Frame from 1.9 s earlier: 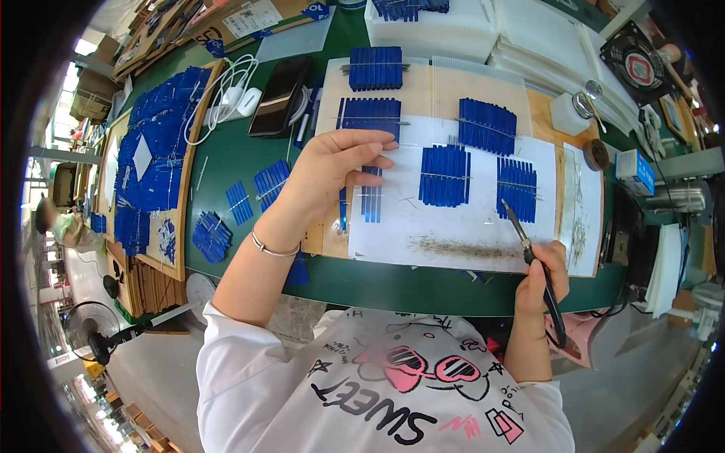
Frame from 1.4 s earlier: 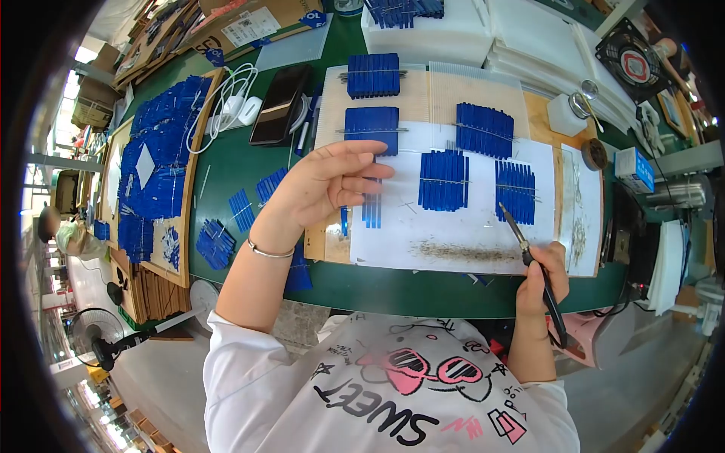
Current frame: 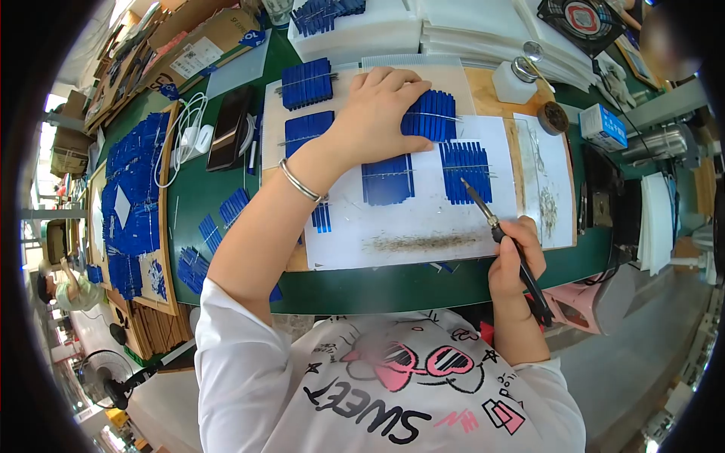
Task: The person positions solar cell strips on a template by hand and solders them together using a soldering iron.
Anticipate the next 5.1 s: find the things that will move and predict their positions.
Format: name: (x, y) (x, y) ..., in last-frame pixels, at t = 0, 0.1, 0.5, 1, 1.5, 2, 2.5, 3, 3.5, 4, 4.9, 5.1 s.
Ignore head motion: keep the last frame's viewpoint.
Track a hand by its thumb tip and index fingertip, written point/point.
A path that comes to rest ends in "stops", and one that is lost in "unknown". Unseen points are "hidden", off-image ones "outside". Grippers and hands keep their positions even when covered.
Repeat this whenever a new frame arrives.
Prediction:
soldering iron: (498, 232) (501, 232) (503, 225) (415, 228) (408, 222) (416, 221) (485, 268) (484, 265) (482, 233) (494, 225) (503, 224) (501, 223)
blue solar cell strip assembly: (429, 116) (430, 113) (411, 232) (401, 252) (401, 249) (404, 248) (408, 243) (408, 242) (395, 248) (395, 250) (193, 235) (192, 208)
left hand: (424, 144)/(426, 87) (423, 142)/(430, 84) (402, 264)/(415, 195) (384, 290)/(385, 247) (381, 284)/(380, 246) (377, 284)/(378, 250) (415, 292)/(429, 270) (415, 288)/(430, 265) (406, 293)/(420, 272) (411, 303)/(421, 282) (195, 249)/(203, 238) (194, 220)/(202, 211)
right hand: (502, 238)/(501, 221) (505, 240)/(503, 221) (495, 238)/(503, 215) (396, 289)/(398, 239) (394, 281)/(392, 236) (395, 281)/(400, 226) (497, 274)/(489, 256) (492, 264)/(484, 255) (496, 232)/(487, 224) (496, 236)/(498, 216) (510, 234)/(511, 214) (509, 233)/(510, 213)

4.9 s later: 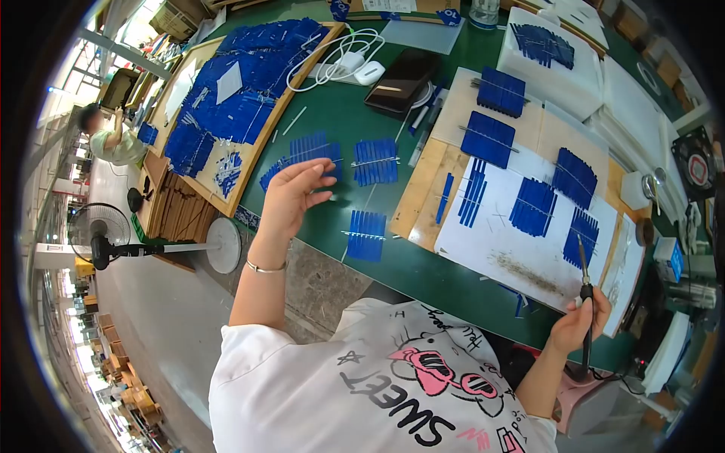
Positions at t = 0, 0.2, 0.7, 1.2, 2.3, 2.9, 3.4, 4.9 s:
soldering iron: (586, 292) (586, 291) (586, 293) (585, 294) (589, 294) (599, 288) (546, 261) (570, 318)
blue solar cell strip assembly: (314, 152) (326, 126) (337, 121) stops
blue solar cell strip assembly: (574, 178) (574, 178) (574, 178) (574, 178) (580, 183) (561, 242) (521, 274) (522, 272)
left hand: (316, 165)/(326, 160) (329, 138)/(338, 134) (336, 155)/(349, 152) (381, 264)/(367, 201) (567, 200)/(590, 164) (547, 261)/(584, 218) (488, 298)/(513, 261) (509, 316)/(530, 299)
right hand: (587, 302)/(595, 288) (588, 302)/(595, 287) (588, 304)/(596, 289) (587, 305)/(594, 291) (585, 306)/(596, 292) (589, 298)/(605, 286) (505, 299)/(534, 270) (574, 321)/(571, 311)

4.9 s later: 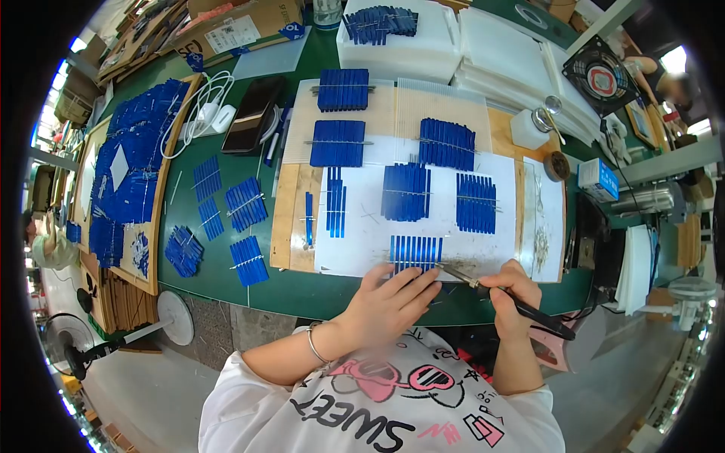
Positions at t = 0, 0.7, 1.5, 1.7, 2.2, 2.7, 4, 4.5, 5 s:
soldering iron: (485, 290) (458, 269) (505, 251) (503, 251) (498, 252) (520, 255) (510, 250) (435, 241) (435, 239)
blue solar cell strip assembly: (416, 260) (398, 263) (199, 198) (201, 177) (207, 174) stops
blue solar cell strip assembly: (447, 144) (447, 144) (447, 144) (447, 144) (447, 144) (447, 144) (418, 257) (409, 262) (408, 262)
left hand: (421, 307)/(434, 285) (403, 329)/(412, 314) (210, 216)/(217, 203) (197, 188)/(207, 180) (196, 184)/(207, 178) (365, 207)/(367, 199) (408, 295)/(420, 225) (394, 302)/(407, 259) (387, 299)/(395, 260)
right hand: (490, 292)/(484, 282) (450, 281)/(446, 279) (491, 269)/(495, 257) (489, 270)/(492, 257) (485, 269)/(488, 255) (495, 265)/(510, 253) (482, 263)/(493, 247) (408, 293)/(422, 255) (406, 294)/(423, 253)

